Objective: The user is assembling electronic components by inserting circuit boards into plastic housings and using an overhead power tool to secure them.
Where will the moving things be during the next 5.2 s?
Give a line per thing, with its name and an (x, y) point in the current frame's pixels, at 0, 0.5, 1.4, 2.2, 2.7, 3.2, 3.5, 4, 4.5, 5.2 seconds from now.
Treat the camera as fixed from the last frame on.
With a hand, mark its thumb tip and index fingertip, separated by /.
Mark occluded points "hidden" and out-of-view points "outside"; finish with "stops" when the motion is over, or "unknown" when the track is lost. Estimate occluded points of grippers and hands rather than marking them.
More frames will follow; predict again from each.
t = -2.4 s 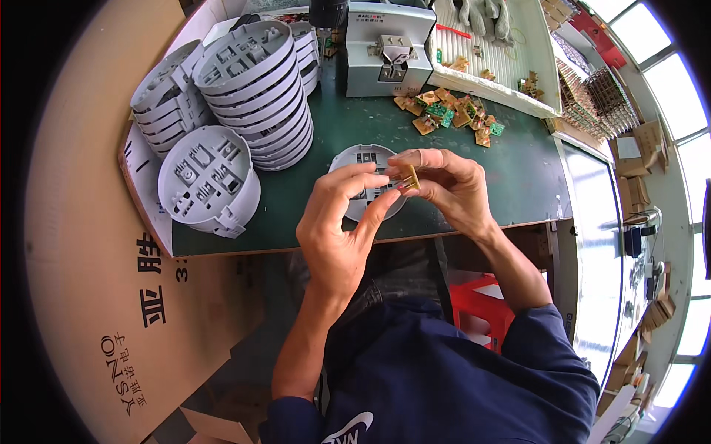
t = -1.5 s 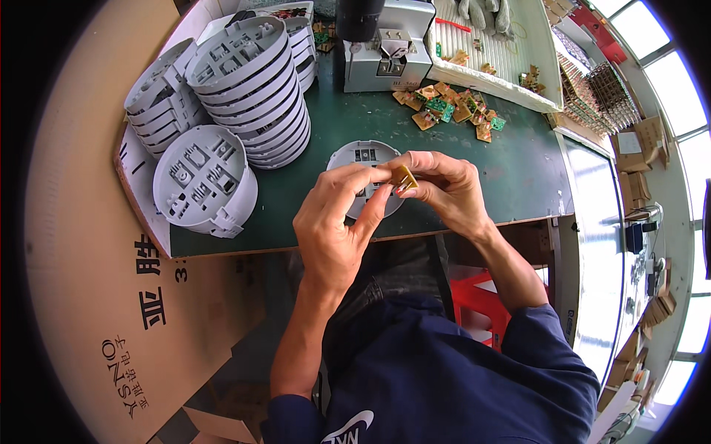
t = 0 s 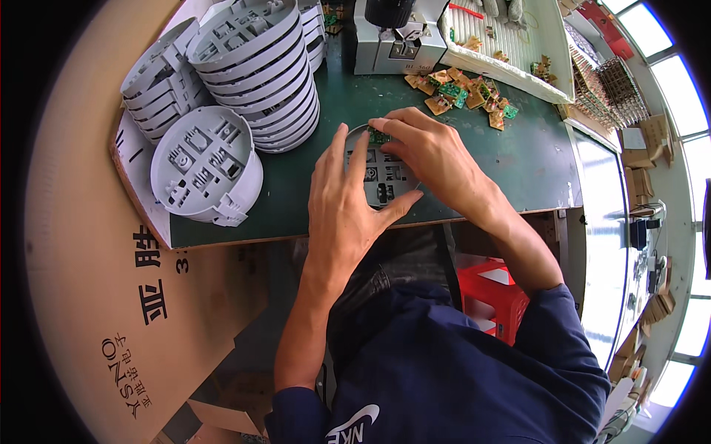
round gray plastic housing: (379, 165) (379, 166) (382, 166) hidden hidden (384, 159) (384, 159) (465, 122) (595, 222) (626, 243)
round gray plastic housing: (202, 161) (202, 161) (202, 161) (202, 161) (202, 161) (202, 161) (202, 161) (196, 151) (396, 164) (406, 151)
black electric screwdriver: (389, 11) (403, 1) outside (424, 39) (420, 42) (407, 15) outside outside stops
right hand: (388, 148)/(375, 122) (396, 150)/(387, 131) outside outside (373, 9)/(381, 29) outside (379, 49)/(397, 7) (471, 143)/(471, 124) (606, 216)/(616, 214) (482, 127)/(493, 117)

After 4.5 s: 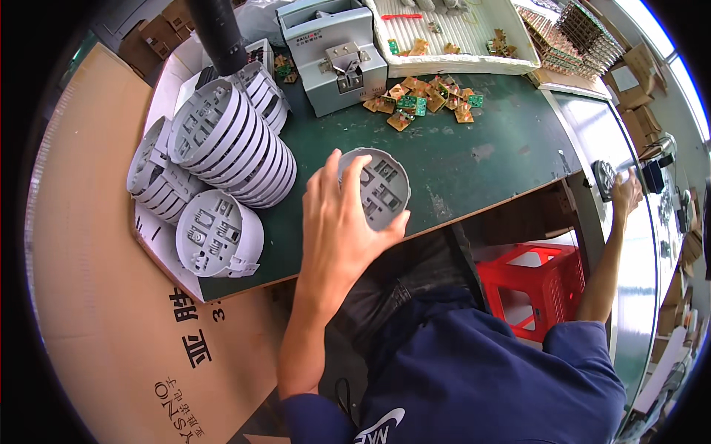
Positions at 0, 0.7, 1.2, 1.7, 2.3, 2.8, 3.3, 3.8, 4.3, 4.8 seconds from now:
round gray plastic housing: (603, 180) (604, 283) stops
round gray plastic housing: (372, 190) (382, 174) (353, 162) (340, 184) (364, 187) (365, 181) (365, 181) (364, 171) (374, 174) (363, 184)
small green and tan circuit board: hidden (467, 121) (461, 133) (418, 154) (430, 144) (412, 175) (408, 182) (372, 151) (385, 137) (346, 159)
left hand: (392, 218)/(357, 160) (397, 223)/(366, 139) (337, 172)/(354, 126) (272, 189)/(346, 143) (393, 210)/(364, 158) (395, 182)/(392, 169) (391, 193)/(387, 179) (411, 210)/(328, 159) (404, 200)/(344, 139) (403, 198)/(325, 155)
right hand: (614, 170)/(623, 165) (455, 125)/(463, 112) (467, 129)/(459, 127) (427, 155)/(415, 142) (438, 158)/(427, 130) (413, 188)/(403, 161) (408, 197)/(396, 172) (385, 162)/(367, 138) (390, 151)/(382, 126) (362, 162)/(340, 145)

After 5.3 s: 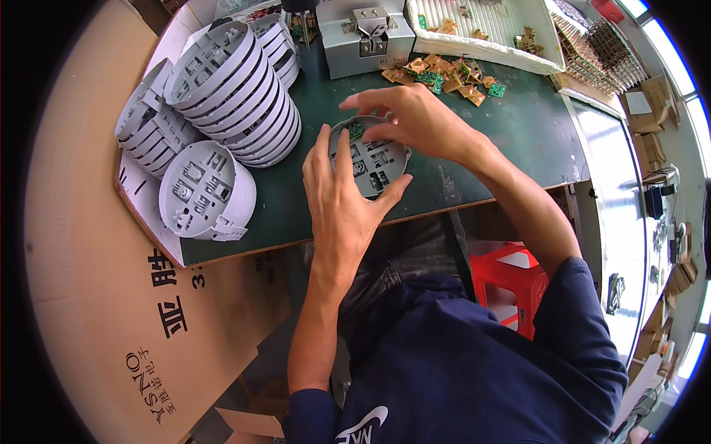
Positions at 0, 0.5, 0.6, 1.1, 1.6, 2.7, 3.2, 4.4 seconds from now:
small green and tan circuit board: (355, 131) (350, 131) (350, 131) (353, 133) (358, 134) (373, 148) (378, 149) (360, 129)
left hand: (402, 179)/(344, 132) (398, 176)/(341, 132) (399, 177)/(341, 134) (399, 181)/(341, 134) (397, 188)/(340, 138) (371, 165)/(364, 156) (375, 169)/(363, 158) (402, 179)/(348, 139)
right hand: (368, 134)/(352, 111) (366, 135)/(364, 124) (365, 135)/(366, 126) (370, 135)/(356, 119) (383, 129)/(350, 128) (383, 172)/(367, 133) (383, 169)/(372, 134) (376, 136)/(364, 113)

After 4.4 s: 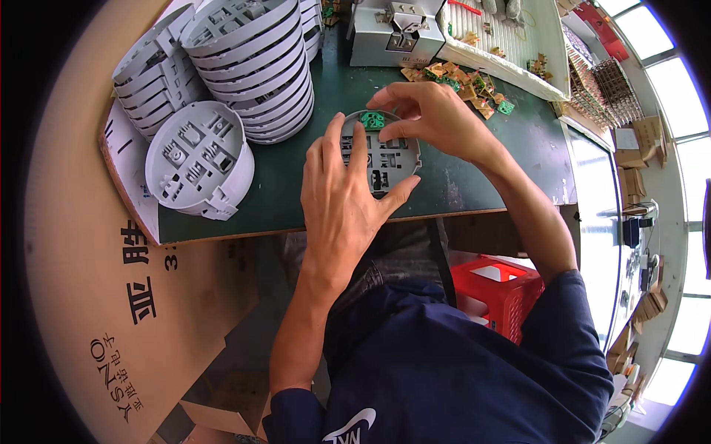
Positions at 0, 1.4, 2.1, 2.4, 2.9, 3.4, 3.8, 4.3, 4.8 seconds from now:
round gray plastic housing: (377, 152) (379, 149) (379, 151) (381, 150) (384, 147) (386, 147) (387, 144) (394, 150) (573, 135)
black electric screwdriver: (376, 0) (376, 0) outside outside (437, 22) (422, 32) (407, 28) outside outside

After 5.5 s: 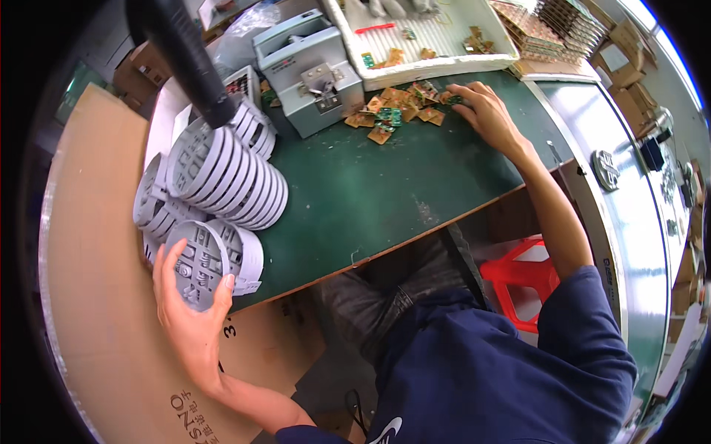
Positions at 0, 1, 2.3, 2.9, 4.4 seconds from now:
round gray plastic housing: (198, 266) (371, 197) (313, 209) (297, 313) outside
round gray plastic housing: (235, 255) (235, 255) (235, 255) (235, 255) (214, 274)
small green and tan circuit board: (453, 100) (431, 146) (425, 144) hidden (420, 176)
left hand: (225, 282)/(182, 245) (397, 235)/(352, 160) (261, 204)/(327, 164) (281, 307)/(339, 251) (221, 293)/(201, 238)
right hand: (454, 107)/(446, 84) (437, 152)/(421, 126) (429, 152)/(415, 135) (447, 137)/(434, 119) (431, 176)/(406, 161)

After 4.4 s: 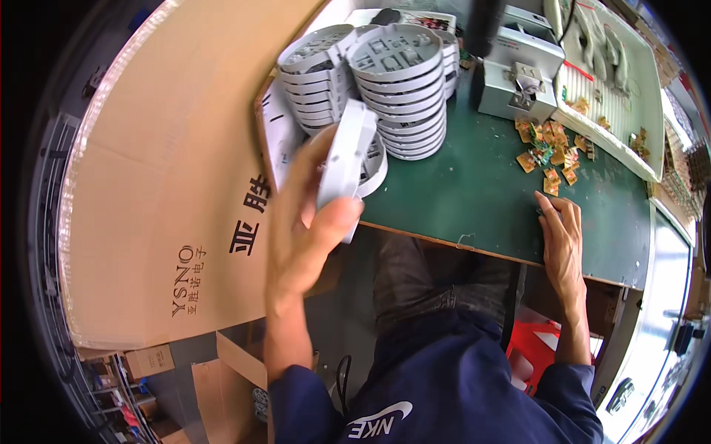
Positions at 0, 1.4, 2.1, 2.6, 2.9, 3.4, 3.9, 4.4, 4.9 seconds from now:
round gray plastic housing: (347, 166) (486, 185) (486, 183) (487, 186) (499, 203) stops
small green and tan circuit board: (541, 211) (552, 193) (522, 172) (512, 155) (502, 151) (505, 175) stops
black electric screwdriver: (484, 24) (484, 24) (484, 24) (484, 24) (484, 24) (484, 24) (486, 22) (488, 20) (536, 41)
left hand: (358, 190)/(346, 125) (508, 212)/(488, 158) (484, 202)/(468, 153) (510, 230)/(476, 149) (510, 247)/(481, 159) (510, 239)/(493, 157) (511, 235)/(495, 173) stops
right hand: (547, 217)/(540, 191) (553, 209)/(543, 180) (524, 190)/(526, 164) (511, 166)/(511, 147) (506, 167)/(505, 146) (508, 188)/(507, 164) (515, 197)/(513, 173) outside outside

